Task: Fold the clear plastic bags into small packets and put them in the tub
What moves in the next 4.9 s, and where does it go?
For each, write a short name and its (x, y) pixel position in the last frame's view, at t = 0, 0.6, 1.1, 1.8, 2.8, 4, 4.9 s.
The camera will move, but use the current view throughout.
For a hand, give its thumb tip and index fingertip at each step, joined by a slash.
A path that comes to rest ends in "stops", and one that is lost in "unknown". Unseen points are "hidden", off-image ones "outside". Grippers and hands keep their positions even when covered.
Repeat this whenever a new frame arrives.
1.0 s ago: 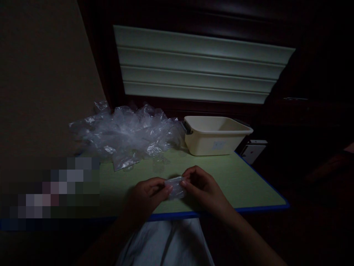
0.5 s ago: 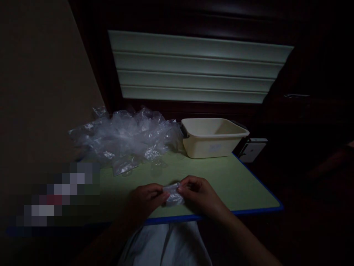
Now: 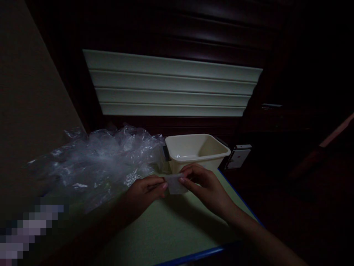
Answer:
small folded clear plastic packet: (175, 184) (197, 142) (187, 159) (183, 158) hidden hidden hidden
clear plastic bag: hidden hidden hidden hidden hidden (138, 177) (128, 187)
left hand: (166, 183)/(167, 193) (175, 159)/(182, 155) (173, 160)/(181, 160) (175, 157)/(180, 160) (148, 165)/(151, 173) (118, 188)/(119, 179) (111, 177)/(114, 180)
right hand: (178, 180)/(182, 182) (195, 137)/(196, 138) (183, 155)/(183, 155) (184, 160)/(184, 160) (164, 161)/(159, 160) (148, 158)/(151, 154) (147, 170)/(147, 169)

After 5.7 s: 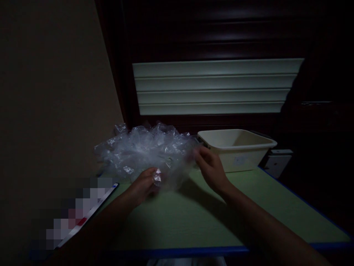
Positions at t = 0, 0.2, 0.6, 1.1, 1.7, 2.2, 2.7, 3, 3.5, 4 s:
clear plastic bag: (174, 167) (182, 162) (197, 204) (193, 211) (189, 214) (189, 197) (210, 208) (195, 209) (192, 206) (188, 199)
left hand: (163, 170)/(164, 174) (165, 171)/(166, 174) (150, 154)/(170, 171) (172, 197)/(174, 168) (180, 196)/(179, 196) (166, 164)/(158, 167) (169, 180)/(165, 178) (164, 190)/(162, 174) (165, 204)/(174, 189) (166, 206)/(171, 188)
right hand: (192, 152)/(190, 162) (202, 140)/(200, 153) (187, 156)/(187, 162) (182, 163)/(182, 163) (183, 163)/(183, 163) (196, 148)/(200, 155) (204, 156)/(204, 158) (193, 174)/(192, 169) (181, 190)/(178, 175) (197, 189)/(191, 173)

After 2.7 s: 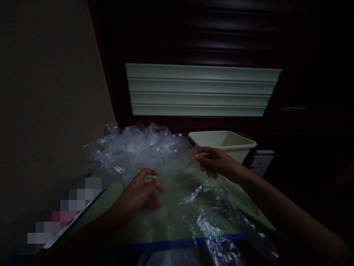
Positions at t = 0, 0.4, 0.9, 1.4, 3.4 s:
clear plastic bag: (196, 203) (184, 205) (181, 203) (178, 197) (178, 185)
left hand: (159, 178)/(156, 177) (155, 189)/(153, 174) (155, 202)/(164, 187) (156, 204)/(162, 186) unknown
right hand: (193, 156)/(193, 157) (183, 173)/(183, 168) (171, 188)/(169, 174) (186, 187)/(182, 172) (175, 204)/(176, 215)

